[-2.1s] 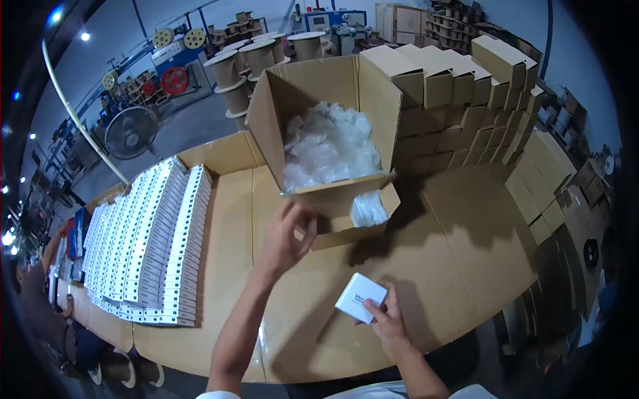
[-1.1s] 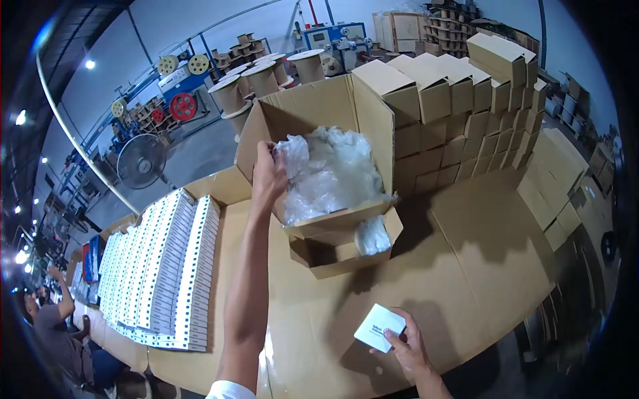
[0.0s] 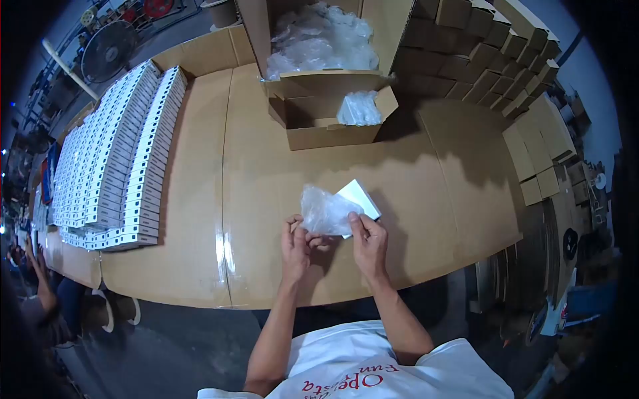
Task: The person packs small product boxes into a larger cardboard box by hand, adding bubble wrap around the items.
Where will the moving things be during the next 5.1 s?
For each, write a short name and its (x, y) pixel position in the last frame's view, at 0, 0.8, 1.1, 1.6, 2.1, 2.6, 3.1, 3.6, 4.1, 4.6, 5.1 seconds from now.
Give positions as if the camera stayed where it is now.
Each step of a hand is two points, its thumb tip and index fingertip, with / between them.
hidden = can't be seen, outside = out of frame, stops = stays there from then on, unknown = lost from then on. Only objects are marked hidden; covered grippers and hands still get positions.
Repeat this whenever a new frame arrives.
small white product box with logo: (355, 204) (340, 209) (340, 209) (345, 206) (367, 202) (354, 184) (355, 198) (366, 200) (358, 199) (349, 201) (336, 201)
clear bubble wrap pouch: (326, 211) (321, 231) (318, 234) (320, 222) (320, 224) (333, 231) (330, 231) (333, 231) (334, 229) (328, 230) (325, 231)
left hand: (303, 223)/(307, 218) (308, 230)/(311, 219) (290, 222)/(297, 217) (321, 228)/(316, 217) (322, 228)/(314, 216) (331, 234)/(320, 222) (330, 234)/(320, 223) (330, 235)/(320, 223) (332, 236)/(322, 224) (332, 236)/(319, 216) (328, 235)/(317, 214)
right hand: (346, 218)/(346, 222) (330, 232)/(335, 231) (332, 233)/(341, 236) (334, 239)/(338, 226) (366, 218)/(360, 209) (356, 203)/(380, 172) (360, 210)/(383, 195) (372, 208)/(386, 183) (364, 204)/(365, 180) (352, 201)/(355, 179) (340, 200)/(346, 179)

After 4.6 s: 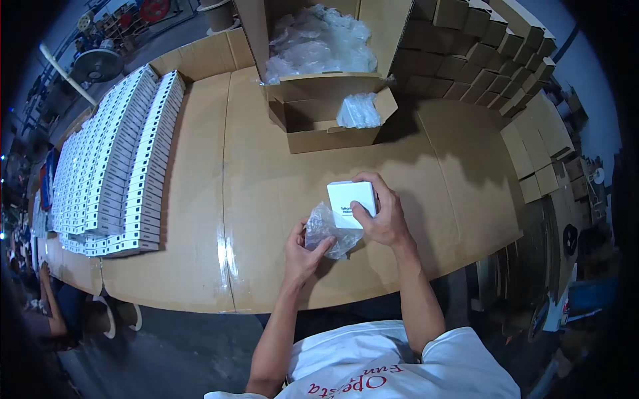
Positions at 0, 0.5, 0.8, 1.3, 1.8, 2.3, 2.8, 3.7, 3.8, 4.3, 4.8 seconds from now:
small white product box with logo: (351, 203) (338, 204) (338, 205) (332, 212) (327, 214) (331, 213) (332, 228) (334, 219) (335, 220) (338, 220) (337, 231)
clear bubble wrap pouch: (330, 232) (327, 234) (331, 241) (328, 246) (331, 248) (334, 247) (332, 239) (328, 220) (329, 219) (331, 220) (333, 230)
left hand: (334, 239)/(321, 219) (331, 238)/(319, 217) (317, 226)/(317, 215) (323, 221)/(321, 214) (317, 221)/(307, 214) (312, 220)/(308, 216) (305, 215)/(305, 212) (318, 221)/(308, 202) (314, 219)/(311, 208) (301, 209)/(310, 204) (332, 233)/(329, 224)
right hand: (354, 203)/(357, 181) (342, 203)/(348, 182) (342, 205)/(350, 182) (343, 206)/(348, 193) (343, 234)/(351, 191) (344, 231)/(351, 192) (348, 227)/(348, 209) (342, 221)/(343, 204) (345, 219)/(343, 207) (349, 219)/(347, 199) (348, 234)/(343, 226)

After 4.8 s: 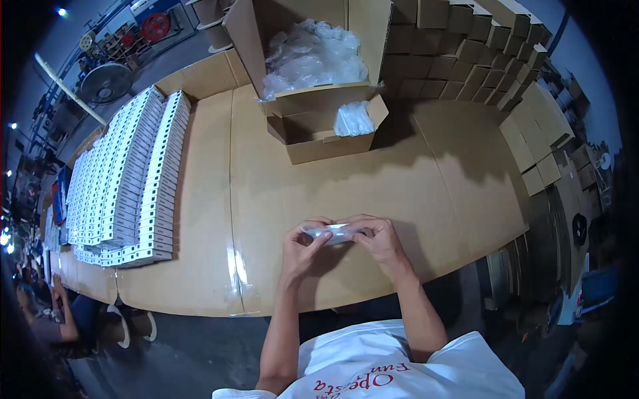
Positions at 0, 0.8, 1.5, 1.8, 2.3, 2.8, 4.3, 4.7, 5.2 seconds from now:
small white product box with logo: (335, 233) (336, 229) (338, 227) (341, 227) (337, 220) (342, 116) (324, 128) hidden hidden
clear bubble wrap pouch: (332, 233) (332, 229) (333, 228) (336, 227) (334, 220) (342, 115) (324, 127) hidden hidden
small white product box with logo: hidden hidden hidden hidden hidden hidden (159, 268) (250, 230) (334, 227)
left hand: (331, 236)/(328, 228) (325, 222)/(313, 224) (323, 222)/(305, 214) (337, 240)/(338, 228) (312, 229)/(298, 205) (173, 254)/(164, 242) (169, 286)/(153, 275) (266, 263)/(257, 248) (280, 143)/(284, 135)
right hand: (347, 237)/(341, 229) (350, 237)/(345, 218) (349, 233)/(347, 218) (350, 233)/(349, 217) (353, 225)/(348, 209) (354, 135)/(360, 124) (332, 143)/(335, 120) (261, 235)/(266, 206) (347, 227)/(347, 214)

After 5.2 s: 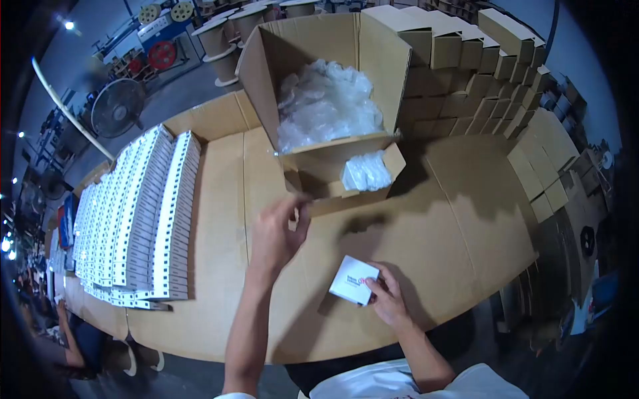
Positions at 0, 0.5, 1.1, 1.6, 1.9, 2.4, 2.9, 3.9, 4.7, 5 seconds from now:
small white product box with logo: (354, 280) (385, 274) (390, 256) (363, 275) (366, 272) (380, 257) (377, 285) (379, 264) (357, 264) (360, 259)
clear bubble wrap pouch: hidden (293, 89) (331, 206) (354, 297) (358, 296) (346, 295) (358, 276) (354, 295) (354, 301) (355, 301)
left hand: (303, 208)/(307, 201) (303, 102)/(298, 97) (311, 211)/(309, 209) (331, 281)/(339, 286) (327, 281)/(333, 282) (340, 287)/(333, 274) (344, 308)/(332, 277) (354, 298)/(343, 285) (356, 304)/(344, 287) (358, 303)/(345, 287)
right hand: (367, 281)/(366, 267) (392, 280)/(401, 258) (388, 279)/(389, 259) (365, 284)/(369, 285) (373, 281)/(370, 284) (379, 286)/(372, 264) (370, 284)/(377, 277) (385, 272)/(384, 257) (366, 270)/(381, 250) (372, 266)/(387, 247)

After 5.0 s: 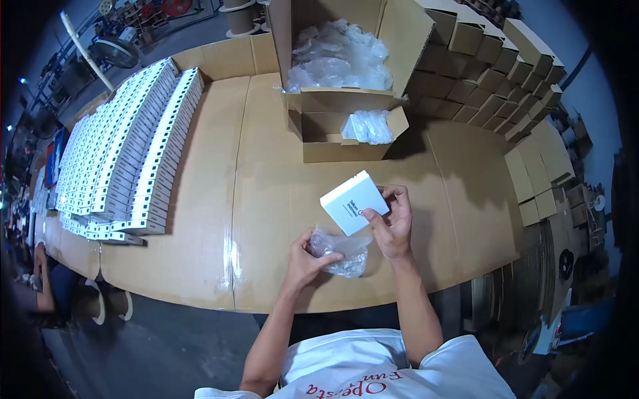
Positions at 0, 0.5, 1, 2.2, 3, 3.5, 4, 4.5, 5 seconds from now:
small white product box with logo: (354, 202) (351, 208) (363, 220) (329, 219) (328, 218) (338, 224) (334, 241) (337, 240) (336, 236)
clear bubble wrap pouch: (339, 251) (338, 249) (336, 253) (327, 253) (332, 250) (339, 255) (336, 248) (337, 241) (332, 236)
left hand: (343, 254)/(331, 236) (341, 253)/(329, 235) (340, 255)/(327, 233) (316, 230)/(319, 227) (316, 233)/(316, 223) (313, 230)/(313, 228) (306, 229)/(309, 227) (308, 230)/(308, 228) (296, 231)/(297, 226)
right hand: (366, 210)/(382, 196) (359, 216)/(374, 200) (371, 220)/(380, 205) (347, 259)/(360, 203) (344, 240)/(360, 198) (351, 241)/(355, 205) (350, 240)/(348, 224) (358, 242)/(356, 234) (348, 237)/(352, 217)

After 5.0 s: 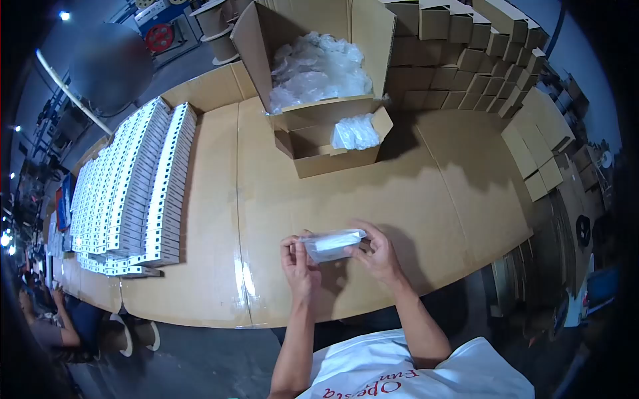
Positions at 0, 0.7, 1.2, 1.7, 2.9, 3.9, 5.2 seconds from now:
small white product box with logo: (335, 244) (333, 246) (336, 239) (336, 239) (338, 124) (335, 132) (337, 130)
clear bubble wrap pouch: (332, 245) (331, 248) (330, 239) (331, 240) (336, 123) (334, 132) (337, 130)
small white product box with logo: hidden hidden hidden hidden (153, 265) (159, 268) (350, 214)
left hand: (296, 245)/(297, 240) (328, 250)/(321, 253) (324, 233)/(314, 241) (332, 251)/(330, 244) (163, 266)/(150, 258) (171, 288)/(158, 278) (305, 68)/(308, 58)
right hand: (346, 244)/(348, 224) (349, 250)/(348, 246) (350, 244)/(347, 233) (351, 246)/(349, 230) (355, 144)/(361, 129) (347, 136)/(348, 123) (352, 218)/(364, 201)

